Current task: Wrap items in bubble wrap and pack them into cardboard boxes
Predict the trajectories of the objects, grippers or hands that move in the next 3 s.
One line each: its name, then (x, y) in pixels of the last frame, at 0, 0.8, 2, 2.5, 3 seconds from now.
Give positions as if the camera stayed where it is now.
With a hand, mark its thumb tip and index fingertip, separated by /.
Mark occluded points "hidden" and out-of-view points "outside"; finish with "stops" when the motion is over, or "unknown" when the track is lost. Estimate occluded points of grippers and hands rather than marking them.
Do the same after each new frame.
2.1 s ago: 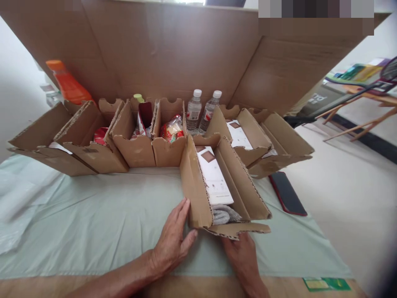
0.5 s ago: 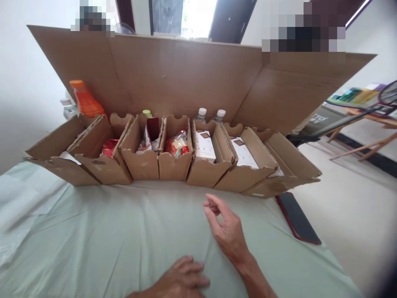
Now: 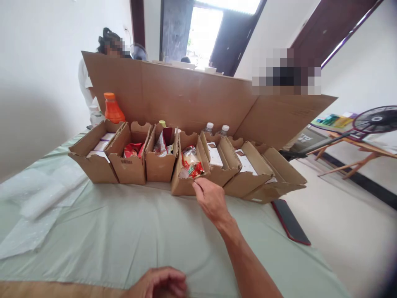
cardboard box with rice cracker bag: (189, 164) (221, 229) (206, 210) (213, 225) (220, 200)
left hand: outside/(181, 275) (188, 242)/(180, 210) unknown
right hand: (194, 182)/(194, 192) (233, 272)/(240, 257) (228, 239)/(226, 235) (229, 242)/(227, 246) (232, 227)/(232, 229)

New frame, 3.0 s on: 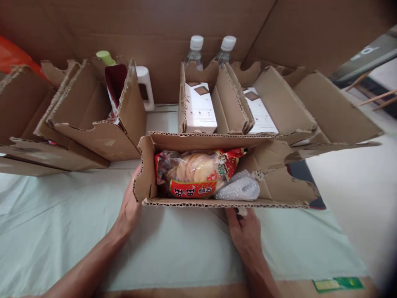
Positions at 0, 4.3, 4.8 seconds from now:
cardboard box with rice cracker bag: (214, 172) (211, 182) (211, 182)

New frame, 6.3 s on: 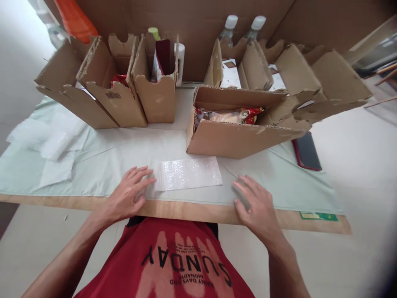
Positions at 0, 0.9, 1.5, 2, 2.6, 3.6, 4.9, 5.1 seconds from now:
short bubble wrap sheet: (188, 174) (184, 173) (173, 181) (164, 167) (163, 169) (170, 193) (249, 135) (249, 135)
left hand: (141, 189)/(157, 179) (157, 174)/(151, 170) (157, 152)/(159, 139) (159, 192)/(163, 177) (161, 190)/(163, 177) (168, 192)/(162, 170) (185, 178)/(189, 167) (183, 167)/(179, 144)
right hand: (237, 195)/(230, 183) (216, 169)/(218, 166) (183, 205)/(196, 180) (179, 194)/(179, 178) (175, 185)/(167, 183) (177, 201)/(182, 176) unknown

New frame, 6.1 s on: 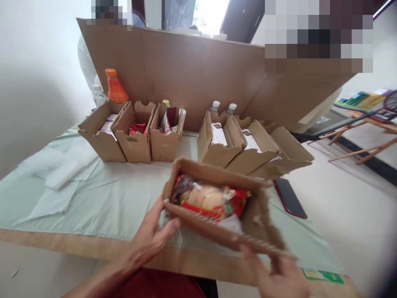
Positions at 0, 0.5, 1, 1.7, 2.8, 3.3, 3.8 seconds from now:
cardboard box with rice cracker bag: (217, 209) (201, 176) (207, 166) (196, 135) (194, 127) stops
cardboard box with dark red pouch: (167, 132) (167, 132) (167, 132) (167, 132) (165, 130) (179, 204) (174, 205)
left hand: (178, 207)/(176, 188) (176, 187)/(163, 168) (195, 211)/(186, 180) (180, 167)/(175, 158) (159, 239)/(168, 226) (149, 246)/(147, 220) (154, 250)/(155, 245)
right hand: (241, 232)/(253, 215) (226, 211)/(236, 195) (214, 199)/(214, 198) (206, 178)/(204, 180) (170, 142)/(168, 143) unknown

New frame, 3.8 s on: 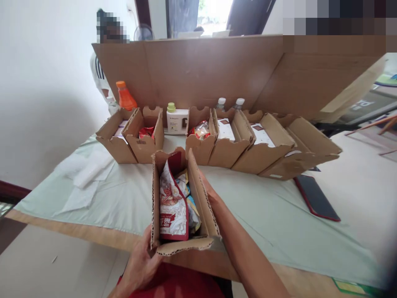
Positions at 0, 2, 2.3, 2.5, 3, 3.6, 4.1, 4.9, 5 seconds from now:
cardboard box with dark red pouch: (180, 203) (217, 162) stops
long bubble wrap strip: (92, 168) (127, 206) (179, 220) (197, 220) (210, 239) (192, 208) (190, 206) (180, 222) (172, 215)
left hand: (162, 246)/(164, 242) (115, 204)/(124, 203) unknown
right hand: (192, 159)/(185, 165) (186, 215)/(187, 199) (200, 213)/(199, 200) (220, 218)/(220, 207) (222, 239)/(218, 231) (244, 212)/(251, 203) (226, 220)/(224, 209) (220, 238)/(220, 227) (202, 244)/(202, 223)

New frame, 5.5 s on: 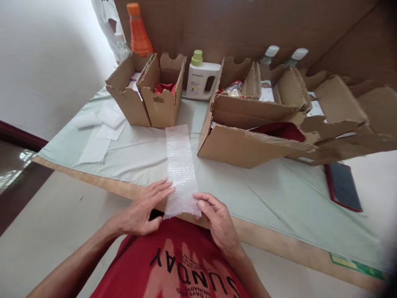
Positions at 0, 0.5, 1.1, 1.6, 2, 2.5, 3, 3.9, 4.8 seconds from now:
long bubble wrap strip: (181, 172) (179, 158) (181, 165) (182, 173) (183, 171) (194, 193) (204, 181) (264, 135) (267, 134)
left hand: (159, 212)/(176, 189) (171, 175)/(170, 157) (171, 180)/(173, 172) (171, 180)/(173, 171) (164, 185)/(163, 179) (193, 189)/(194, 186) (203, 176)/(208, 174) (196, 185)/(202, 178) (197, 183)/(203, 178)
right hand: (198, 199)/(193, 197) (192, 192)/(184, 180) (192, 185)/(190, 177) (190, 187)/(188, 177) (190, 182)/(187, 177) (216, 190)/(208, 181) (201, 196)/(205, 178) (270, 125)/(271, 126) (290, 134)/(272, 137)

